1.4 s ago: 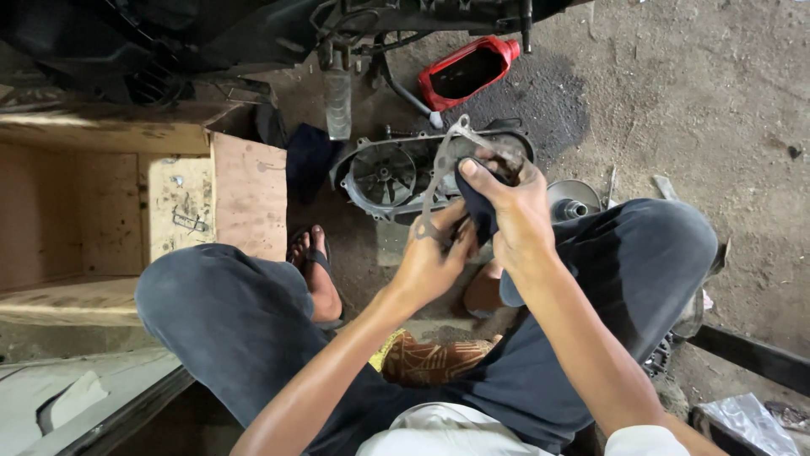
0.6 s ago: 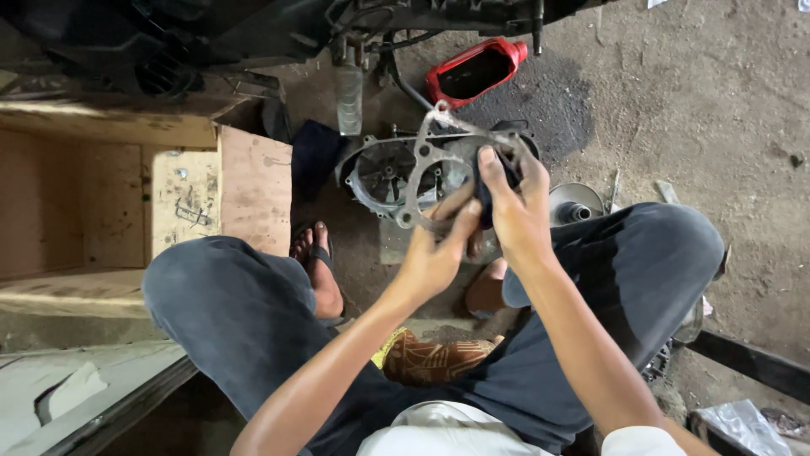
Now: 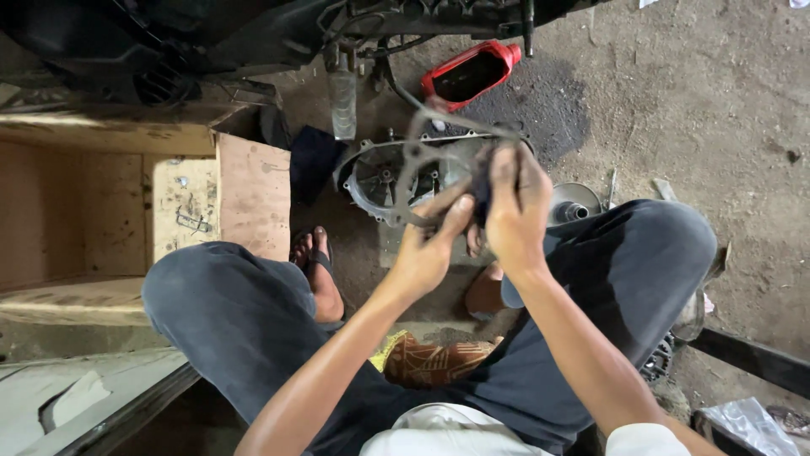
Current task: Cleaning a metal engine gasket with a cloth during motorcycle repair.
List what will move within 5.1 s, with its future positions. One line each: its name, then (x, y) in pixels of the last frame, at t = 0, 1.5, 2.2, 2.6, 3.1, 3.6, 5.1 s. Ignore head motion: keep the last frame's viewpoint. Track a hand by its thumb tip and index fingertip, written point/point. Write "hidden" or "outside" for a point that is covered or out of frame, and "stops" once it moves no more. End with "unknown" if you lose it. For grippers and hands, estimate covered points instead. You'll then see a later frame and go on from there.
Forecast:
metal engine gasket: (452, 165) (458, 145) (428, 130) (436, 141) (448, 152) (443, 148) (438, 145)
dark navy wiping cloth: (482, 190) (501, 187) (475, 203) (472, 195) (465, 212) (468, 205) (483, 192)
left hand: (467, 201)/(483, 176) (467, 201)/(466, 163) (441, 190)/(450, 177) (454, 205)/(456, 196) (440, 195)/(440, 189) (453, 204)/(451, 197) (458, 202)/(457, 198)
right hand: (510, 153)/(484, 160) (526, 134)/(512, 142) (458, 170)/(465, 149) (468, 167)/(463, 175) (453, 185)/(454, 183) (472, 167)/(467, 192) (492, 142)/(483, 152)

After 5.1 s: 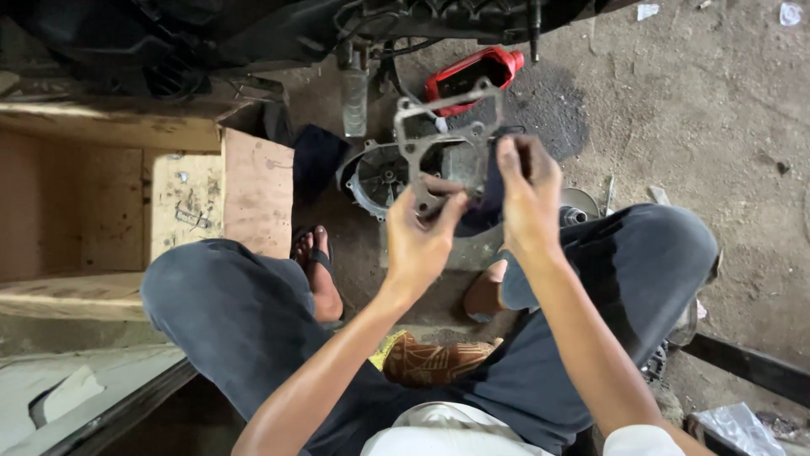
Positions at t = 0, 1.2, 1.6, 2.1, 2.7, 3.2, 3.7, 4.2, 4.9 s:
metal engine gasket: (447, 142) (402, 124) (423, 129) (437, 136) (476, 152) (440, 138) (426, 136) (427, 136) (442, 126)
dark navy wiping cloth: (490, 190) (476, 213) (479, 200) (482, 186) (507, 185) (484, 199) (475, 202) (477, 200) (490, 194)
left hand: (465, 199)/(465, 195) (431, 178)/(435, 169) (443, 185)/(450, 178) (457, 197)/(463, 190) (481, 220)/(484, 213) (464, 198)/(467, 189) (448, 192)/(450, 183) (444, 189)/(447, 181) (457, 196)/(461, 188)
right hand: (501, 140)/(491, 150) (457, 181)/(472, 152) (465, 175)/(477, 146) (474, 163)/(482, 179) (500, 143)/(500, 171) (475, 172)/(479, 166) (475, 171)/(468, 172) (476, 171)/(474, 176) (475, 177)/(484, 158)

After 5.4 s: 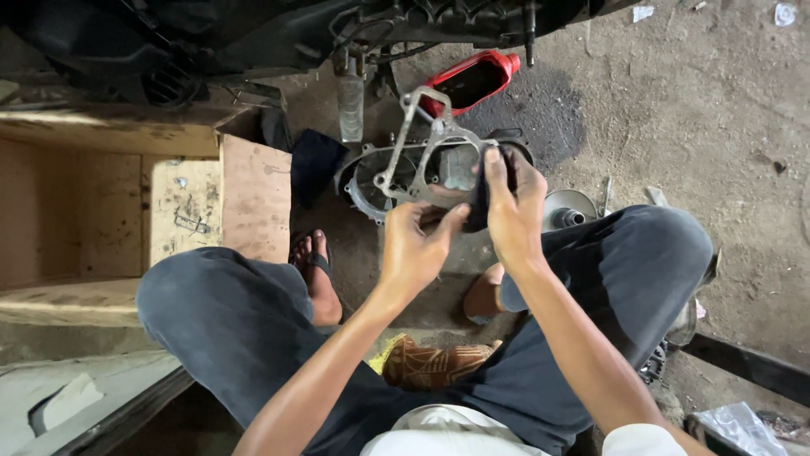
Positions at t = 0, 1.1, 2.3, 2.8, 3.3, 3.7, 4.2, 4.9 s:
metal engine gasket: (433, 149) (423, 148) (418, 146) (422, 147) (419, 149) (420, 151) (414, 143) (441, 144)
dark navy wiping cloth: (481, 194) (473, 193) (458, 213) (469, 205) (462, 211) (466, 210) (460, 210) (489, 195)
left hand: (465, 209)/(460, 221) (461, 204)/(456, 220) (451, 203)/(441, 221) (456, 205)/(445, 222) (447, 204)/(444, 218) (458, 204)/(452, 217) (433, 186)/(441, 220) (440, 185)/(454, 168)
right hand: (494, 154)/(476, 170) (478, 169)/(463, 180) (445, 188)/(455, 176) (470, 163)/(470, 170) (455, 183)/(459, 186) (460, 176)/(460, 178) (454, 176)/(458, 176) (488, 166)/(484, 159)

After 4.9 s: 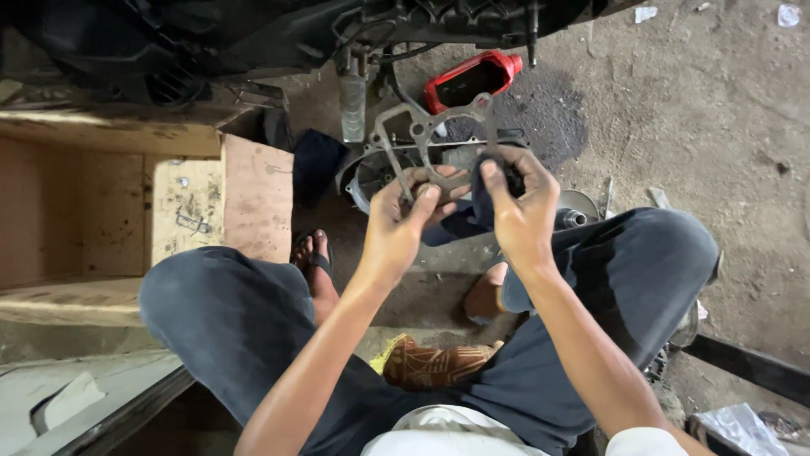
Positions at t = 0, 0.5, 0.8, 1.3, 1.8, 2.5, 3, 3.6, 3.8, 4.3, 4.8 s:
metal engine gasket: (434, 146) (430, 154) (429, 151) (425, 153) (425, 156) (423, 151) (421, 157) (420, 150) (420, 154) (422, 153) (427, 148)
dark navy wiping cloth: (482, 196) (477, 193) (499, 200) (481, 201) (473, 202) (471, 206) (459, 222) (478, 198) (472, 205) (477, 201) (505, 201)
left hand: (434, 186)/(448, 170) (434, 196)/(447, 181) (432, 193)/(446, 176) (439, 192)/(447, 176) (438, 197)/(447, 184) (434, 191)/(454, 162) (424, 190)/(448, 166) (426, 190)/(446, 167) (426, 193)/(447, 169) (430, 189)/(452, 162) (439, 185)/(459, 153)
right hand: (481, 167)/(477, 161) (484, 160)/(479, 166) (527, 138)/(519, 139) (479, 154)/(494, 140) (472, 163)/(495, 141) (460, 175)/(462, 179) (442, 200)/(438, 198) (467, 170)/(464, 173) (459, 180)/(456, 183) (462, 176)/(463, 180) (525, 148)/(536, 138)

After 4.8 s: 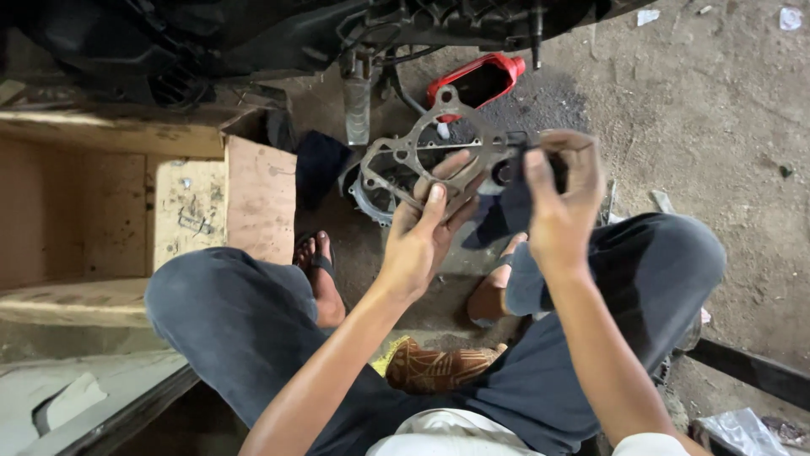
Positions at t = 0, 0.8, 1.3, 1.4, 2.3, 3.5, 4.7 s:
metal engine gasket: (433, 149) (431, 156) (435, 155) (435, 156) (440, 150) (442, 154) (449, 166)
dark navy wiping cloth: (510, 203) (466, 211) (464, 216) (467, 216) (482, 205) (464, 220) (466, 218)
left hand: (444, 186)/(464, 154) (437, 199)/(454, 176) (446, 194)/(469, 167) (445, 192)/(469, 168) (437, 179)/(465, 161) (436, 186)/(435, 180) (431, 189)/(436, 200)
right hand: (531, 150)/(542, 139) (472, 182)/(480, 161) (458, 193)/(482, 170) (463, 189)/(487, 167) (486, 163)/(496, 166) (447, 188)/(452, 197) (451, 196)/(454, 201)

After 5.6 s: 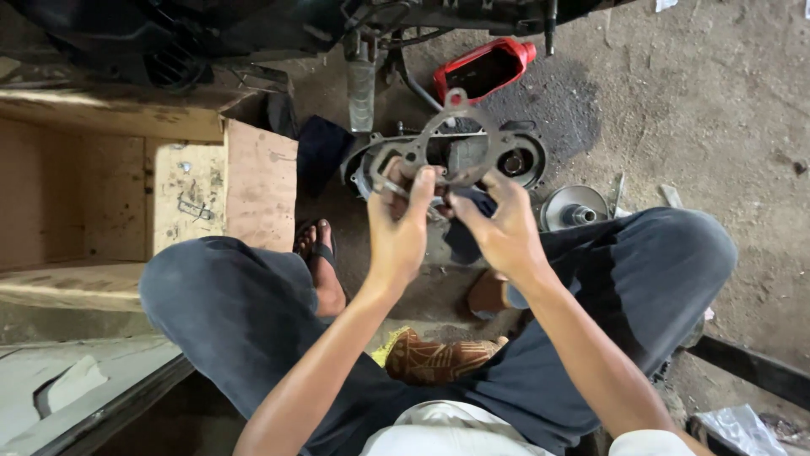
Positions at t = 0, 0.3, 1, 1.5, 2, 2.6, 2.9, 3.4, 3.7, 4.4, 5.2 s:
metal engine gasket: (442, 149) (459, 163) (419, 137) (443, 159) (444, 155) (444, 158) (440, 146) (429, 155) (446, 163) (443, 162) (441, 180)
dark navy wiping cloth: (468, 220) (471, 226) (477, 218) (479, 201) (481, 206) (494, 205) (500, 203) (481, 214) (499, 198) (490, 217) (480, 203)
left hand: (422, 169)/(429, 176) (439, 175)/(444, 184) (402, 152)/(409, 159) (467, 185)/(453, 174) (460, 193)/(449, 182) (460, 201)/(450, 193) (464, 196)/(445, 177) (456, 193)/(450, 189) (467, 206)/(464, 196) (440, 193)/(453, 172) (460, 181)/(433, 135)
right hand: (448, 200)/(446, 190) (448, 187)/(460, 192) (467, 198)/(478, 178) (472, 168)/(470, 188) (466, 178)/(476, 169) (504, 155)/(498, 167) (494, 162)/(503, 163) (462, 190)/(478, 174) (486, 161)/(497, 156) (472, 179)/(483, 173) (458, 188)/(466, 184)

